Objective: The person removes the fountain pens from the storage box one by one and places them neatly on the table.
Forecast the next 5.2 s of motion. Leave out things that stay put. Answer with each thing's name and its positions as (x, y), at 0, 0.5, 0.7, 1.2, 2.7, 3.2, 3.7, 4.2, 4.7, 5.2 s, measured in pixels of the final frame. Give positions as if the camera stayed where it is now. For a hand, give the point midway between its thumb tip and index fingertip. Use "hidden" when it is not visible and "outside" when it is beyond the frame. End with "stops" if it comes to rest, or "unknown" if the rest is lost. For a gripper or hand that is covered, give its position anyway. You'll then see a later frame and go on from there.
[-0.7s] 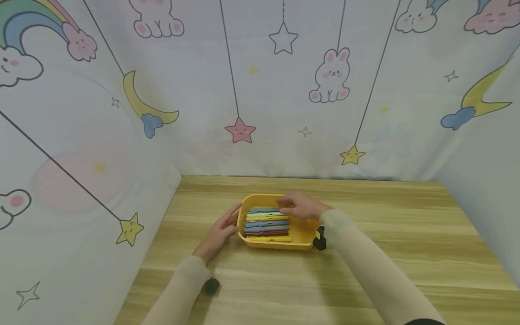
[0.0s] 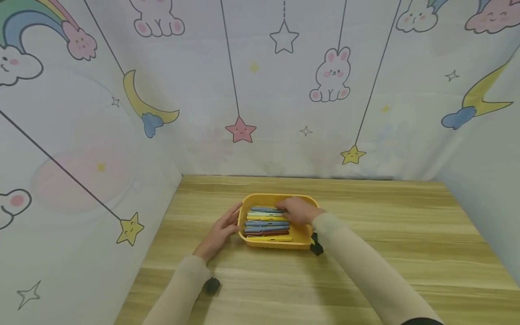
blue fountain pen: (269, 209) (269, 209) (270, 210) (270, 211) (279, 205) (281, 200) (287, 201) (302, 201) (319, 198) (336, 196)
right hand: (273, 210) (272, 208) (273, 209) (274, 213) (280, 203) (282, 199) (289, 198) (303, 201) (319, 198) (337, 195)

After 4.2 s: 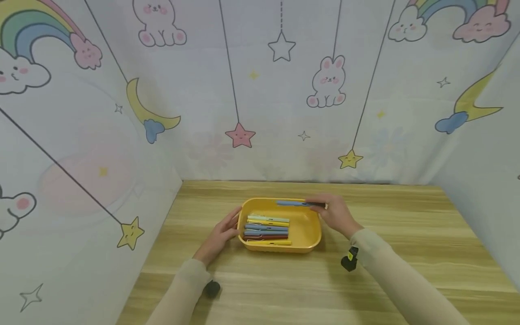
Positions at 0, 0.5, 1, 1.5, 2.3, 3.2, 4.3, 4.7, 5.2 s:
blue fountain pen: (301, 204) (319, 201) (334, 199) (346, 202) (352, 210) (349, 209) (348, 208) (344, 210) (344, 210)
right hand: (302, 204) (317, 201) (334, 198) (344, 201) (349, 208) (348, 207) (349, 203) (340, 197) (319, 194)

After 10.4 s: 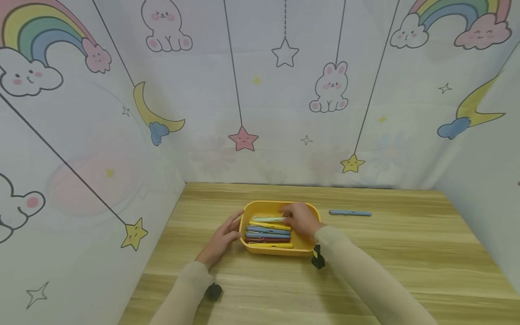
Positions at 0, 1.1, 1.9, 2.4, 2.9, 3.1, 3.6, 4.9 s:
pale green fountain pen: (274, 219) (277, 215) (279, 213) (287, 211) (297, 207) (304, 206) (321, 204) (352, 218)
right hand: (275, 215) (279, 209) (283, 206) (290, 204) (301, 202) (308, 201) (325, 201) (355, 215)

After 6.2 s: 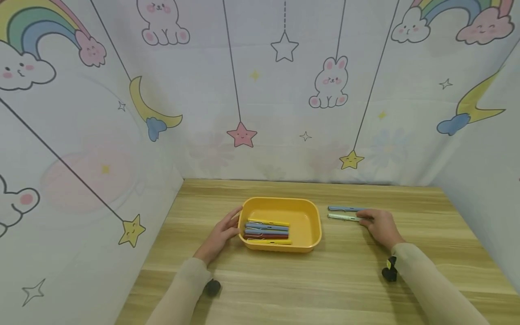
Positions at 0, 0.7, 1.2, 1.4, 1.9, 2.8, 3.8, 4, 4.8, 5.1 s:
right hand: (352, 216) (352, 214) (352, 215) (352, 215) (353, 215) (337, 199) (295, 201) (288, 203) (278, 208) (277, 212)

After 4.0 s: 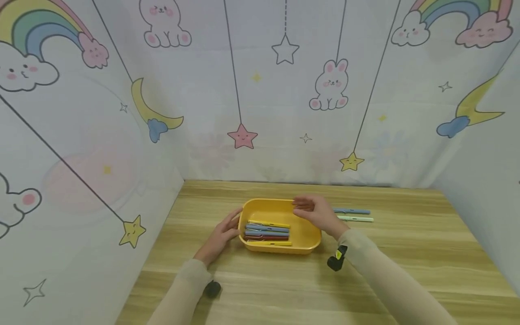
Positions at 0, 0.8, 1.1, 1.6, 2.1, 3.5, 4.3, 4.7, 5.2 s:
yellow fountain pen: (269, 224) (269, 224) (269, 224) (269, 224) (269, 222) (272, 220) (278, 215) (284, 212) (297, 210)
right hand: (289, 205) (278, 209) (277, 214) (274, 218) (274, 220) (275, 215) (281, 211) (288, 210) (301, 208)

